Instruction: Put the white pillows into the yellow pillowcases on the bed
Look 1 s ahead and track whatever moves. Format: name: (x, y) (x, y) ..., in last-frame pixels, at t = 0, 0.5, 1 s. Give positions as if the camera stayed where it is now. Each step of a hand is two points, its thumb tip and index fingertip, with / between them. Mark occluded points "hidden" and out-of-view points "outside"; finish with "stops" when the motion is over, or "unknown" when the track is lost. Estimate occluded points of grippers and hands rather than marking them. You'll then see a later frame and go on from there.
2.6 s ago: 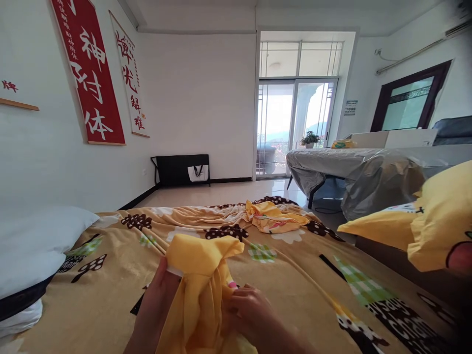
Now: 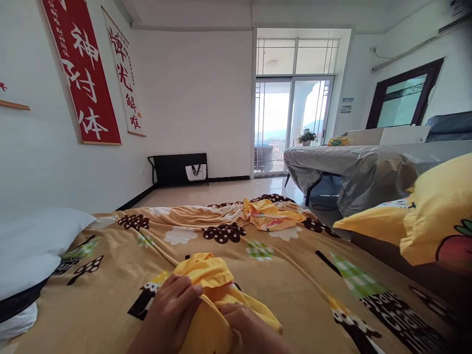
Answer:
yellow pillowcase: (212, 303) (189, 306) (189, 313)
left hand: (197, 298)/(204, 300) (136, 264)/(136, 260) (154, 271)/(156, 270)
right hand: (210, 353)/(223, 351) outside/(217, 353) outside/(194, 322)

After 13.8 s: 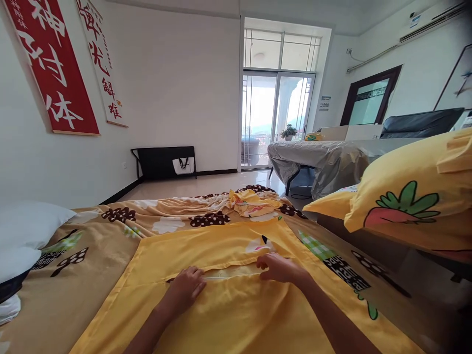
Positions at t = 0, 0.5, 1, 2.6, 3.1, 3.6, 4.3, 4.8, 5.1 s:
yellow pillowcase: (232, 293) (228, 289) (228, 292) (224, 297) (225, 302) (227, 309) (228, 307) (223, 297) (221, 291)
left hand: (204, 285)/(207, 280) (195, 277)/(193, 285) (186, 275)/(187, 280) unknown
right hand: (266, 279)/(261, 275) (272, 271)/(271, 272) (263, 262)/(261, 267) (311, 287)/(305, 271) outside/(239, 327) (293, 310)/(289, 285) (296, 289)/(294, 272) (222, 298)/(219, 291) (226, 297)/(224, 297)

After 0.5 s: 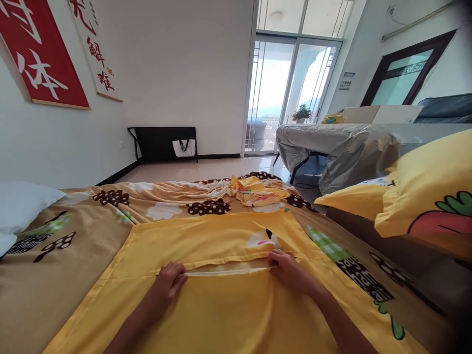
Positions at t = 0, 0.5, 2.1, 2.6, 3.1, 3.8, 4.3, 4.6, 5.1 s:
yellow pillowcase: (225, 287) (225, 290) (220, 289) (221, 303) (222, 308) (224, 306) (219, 294) (216, 287) (221, 295)
left hand: (188, 273)/(186, 280) (178, 269)/(179, 273) unknown
right hand: (275, 270)/(274, 271) (265, 258)/(263, 263) (317, 288)/(312, 268) outside/(235, 332) (299, 318)/(295, 287) (302, 291)/(299, 270) (217, 298)/(214, 289) (222, 295)/(219, 295) (236, 307)/(231, 312)

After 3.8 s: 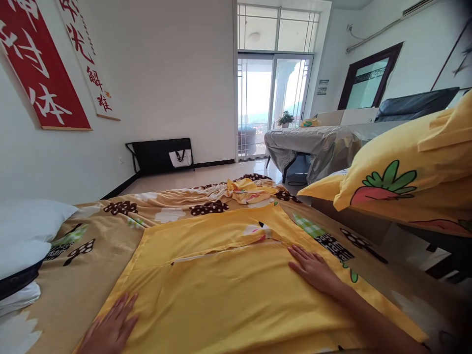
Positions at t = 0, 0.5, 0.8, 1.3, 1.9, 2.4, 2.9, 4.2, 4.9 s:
yellow pillowcase: (229, 280) (224, 272) (222, 268) (226, 272) (226, 274) (226, 275) (228, 274) (225, 267) (220, 257)
left hand: (131, 318)/(134, 298) (178, 264)/(178, 253) (174, 262)/(175, 253) (175, 262)/(175, 252) (176, 262)/(175, 251) (176, 263)/(175, 251) (176, 263)/(175, 252) (154, 269)/(157, 270) (157, 231)/(149, 231)
right hand: (289, 262)/(287, 249) (222, 273)/(220, 268) (227, 272)/(225, 273) (238, 276)/(234, 281) (232, 265)/(226, 257) (237, 265)/(239, 269) (233, 330)/(237, 325) (292, 238)/(289, 238) (265, 211)/(266, 205)

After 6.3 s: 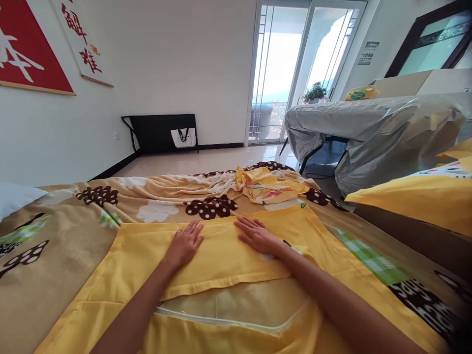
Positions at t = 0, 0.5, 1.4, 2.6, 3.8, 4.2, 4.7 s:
yellow pillowcase: (221, 288) (229, 289) (239, 289) (241, 287) (240, 283) (240, 283) (228, 283)
left hand: (200, 237)/(202, 226) (178, 241)/(181, 238) (220, 241)/(217, 242) (225, 231)/(224, 224) (220, 229)/(221, 228) (211, 225)/(211, 224) (154, 242)/(151, 233)
right hand: (240, 236)/(236, 223) (295, 231)/(292, 228) (298, 238)/(299, 243) (281, 248)/(275, 234) (297, 238)/(292, 226) stops

